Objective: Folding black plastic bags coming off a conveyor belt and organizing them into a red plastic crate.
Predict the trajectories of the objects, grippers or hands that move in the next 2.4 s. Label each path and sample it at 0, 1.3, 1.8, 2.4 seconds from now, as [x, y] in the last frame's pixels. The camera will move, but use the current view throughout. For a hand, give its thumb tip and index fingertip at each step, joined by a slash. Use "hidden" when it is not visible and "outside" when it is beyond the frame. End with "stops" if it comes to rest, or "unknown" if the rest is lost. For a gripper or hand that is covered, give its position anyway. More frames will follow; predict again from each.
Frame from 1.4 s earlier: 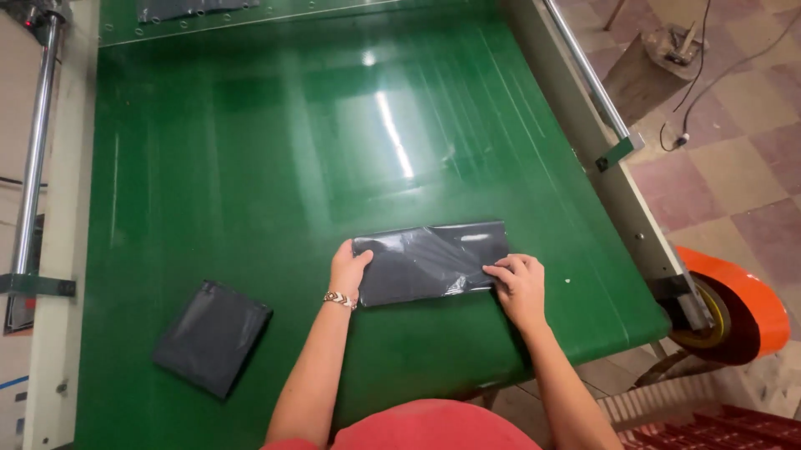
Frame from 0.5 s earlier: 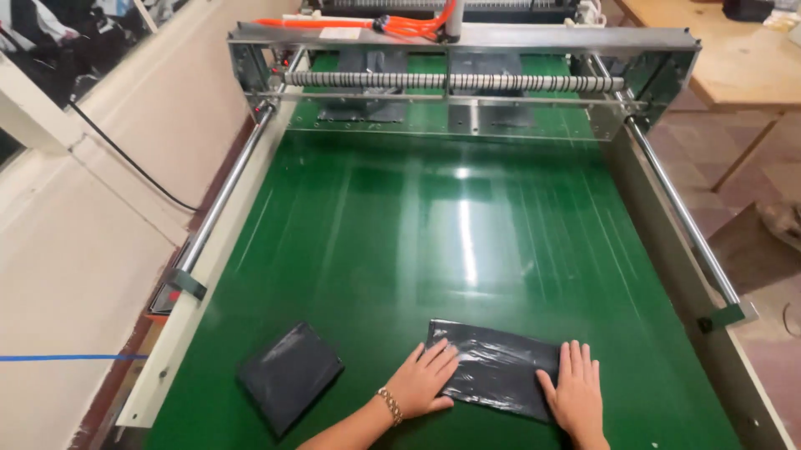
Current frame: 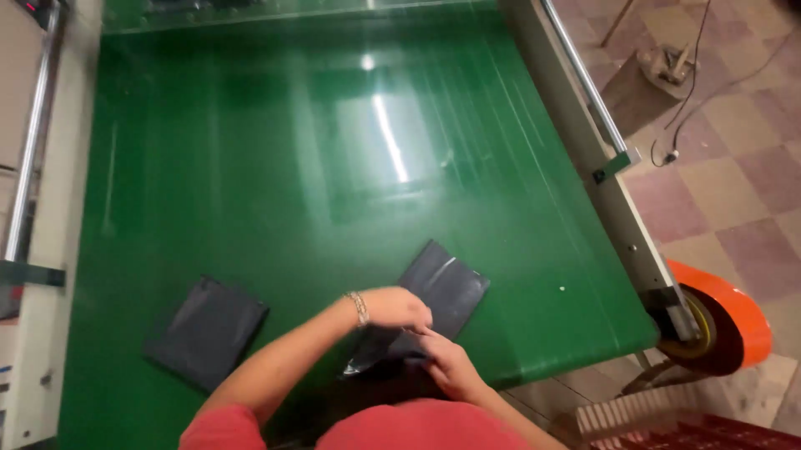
black plastic bag: [419, 312] [287, 321] [222, 322] [283, 423]
black plastic bag: [206, 333] [206, 333] [231, 367] [277, 431]
left hand: [423, 325]/[421, 333] [240, 318]/[220, 316] [210, 299]/[181, 292] [275, 412]/[272, 396]
right hand: [426, 358]/[408, 335] [319, 329]/[319, 318] [237, 331]/[248, 320] [285, 436]/[289, 386]

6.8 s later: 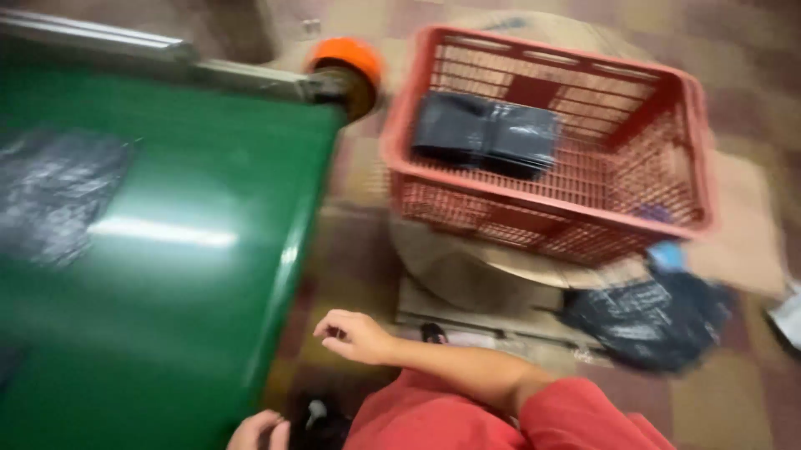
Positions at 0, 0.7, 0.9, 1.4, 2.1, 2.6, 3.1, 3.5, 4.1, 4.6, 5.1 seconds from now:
black plastic bag: hidden outside outside outside [41, 412] [53, 409] [5, 424] [29, 442] [7, 417] [29, 435] [10, 440]
left hand: [284, 422]/[280, 415] outside outside outside outside outside outside outside outside/[46, 362] outside outside
right hand: [326, 340]/[318, 336] [166, 409]/[194, 373] [148, 396]/[189, 369] [162, 398]/[118, 369] [7, 333]/[43, 326] [21, 356]/outside outside [27, 352]/[13, 354] outside [92, 363]/[77, 376] [78, 395]/[64, 380]

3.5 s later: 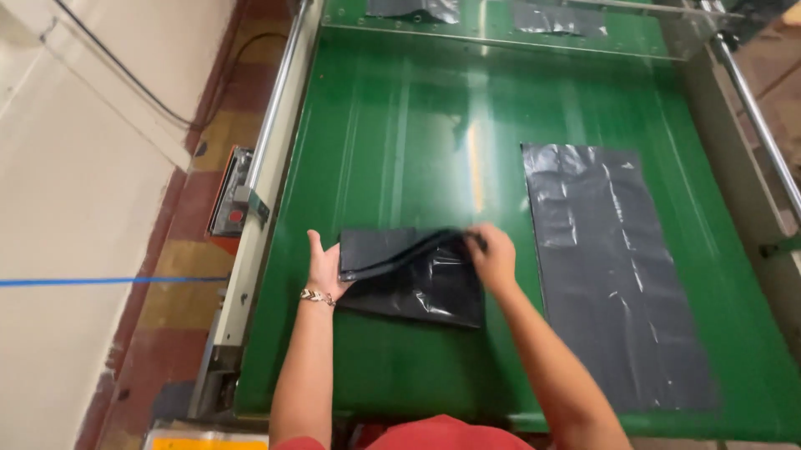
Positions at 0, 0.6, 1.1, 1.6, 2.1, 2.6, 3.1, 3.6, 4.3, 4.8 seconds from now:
black plastic bag: [411, 278] [415, 241] [408, 266] [407, 259] [406, 265] [420, 294] [429, 293] [396, 299] stops
black plastic bag: [611, 275] [611, 275] [611, 275] [611, 275] [611, 275] [611, 275] [611, 275] [595, 272] [609, 284] [555, 298]
left hand: [310, 231]/[363, 234] [411, 209]/[447, 234] [337, 225]/[353, 229] [353, 251]/[342, 225] [392, 293]/[380, 248] [400, 341]/[390, 339] [405, 270]/[389, 277] [581, 409]/[573, 380] [586, 393]/[574, 387] [552, 221]/[545, 231]
right hand: [468, 239]/[467, 232] [465, 202]/[463, 194] [466, 285]/[457, 282] [447, 296]/[454, 277] [425, 272]/[450, 237] [390, 344]/[382, 339] [448, 311]/[442, 308] [684, 384]/[726, 399] [744, 377]/[739, 377] [644, 263]/[652, 257]

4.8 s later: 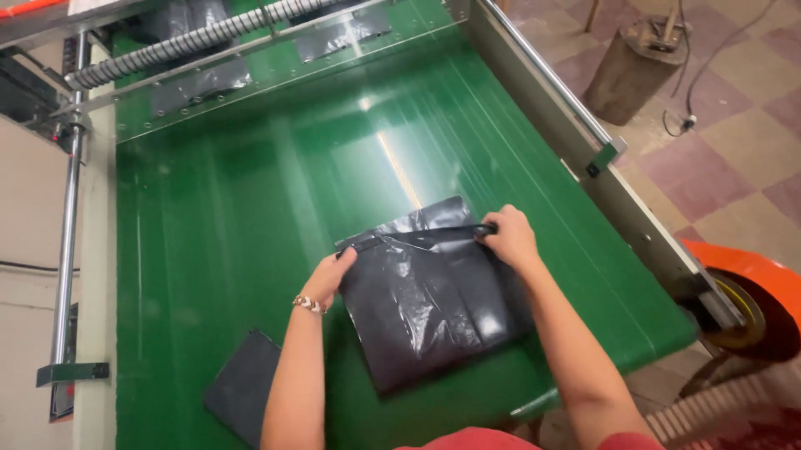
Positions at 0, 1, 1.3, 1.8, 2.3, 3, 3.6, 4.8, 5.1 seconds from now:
black plastic bag: [244, 390] [244, 390] [244, 390] [244, 390] [244, 390] [244, 390] [244, 390] outside outside
black plastic bag: [432, 300] [430, 305] [429, 312] [434, 308] [449, 320] [480, 301] [295, 372] outside outside
left hand: [359, 250]/[366, 258] [349, 273]/[399, 270] [337, 312]/[353, 309] [400, 365]/[398, 360] [436, 378]/[428, 378] [453, 283]/[436, 274] [243, 362]/[226, 356] outside outside
right hand: [477, 238]/[484, 228] [462, 247]/[456, 242] [504, 321]/[488, 315] [498, 310]/[491, 312] [436, 377]/[430, 368] [495, 317]/[490, 314] [310, 388]/[316, 371] outside outside

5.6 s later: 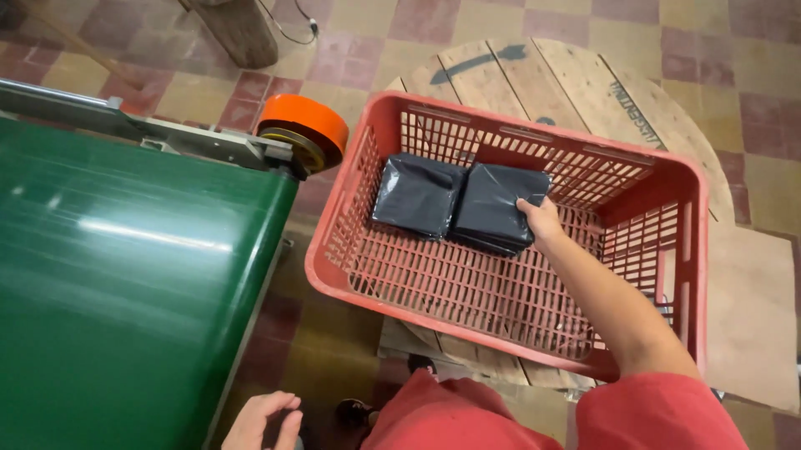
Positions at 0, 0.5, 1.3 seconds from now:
left hand: [296, 408]/[294, 396] [311, 394]/[310, 388] outside
right hand: [518, 200]/[522, 196] [463, 225]/[463, 189] [472, 202]/[469, 176]

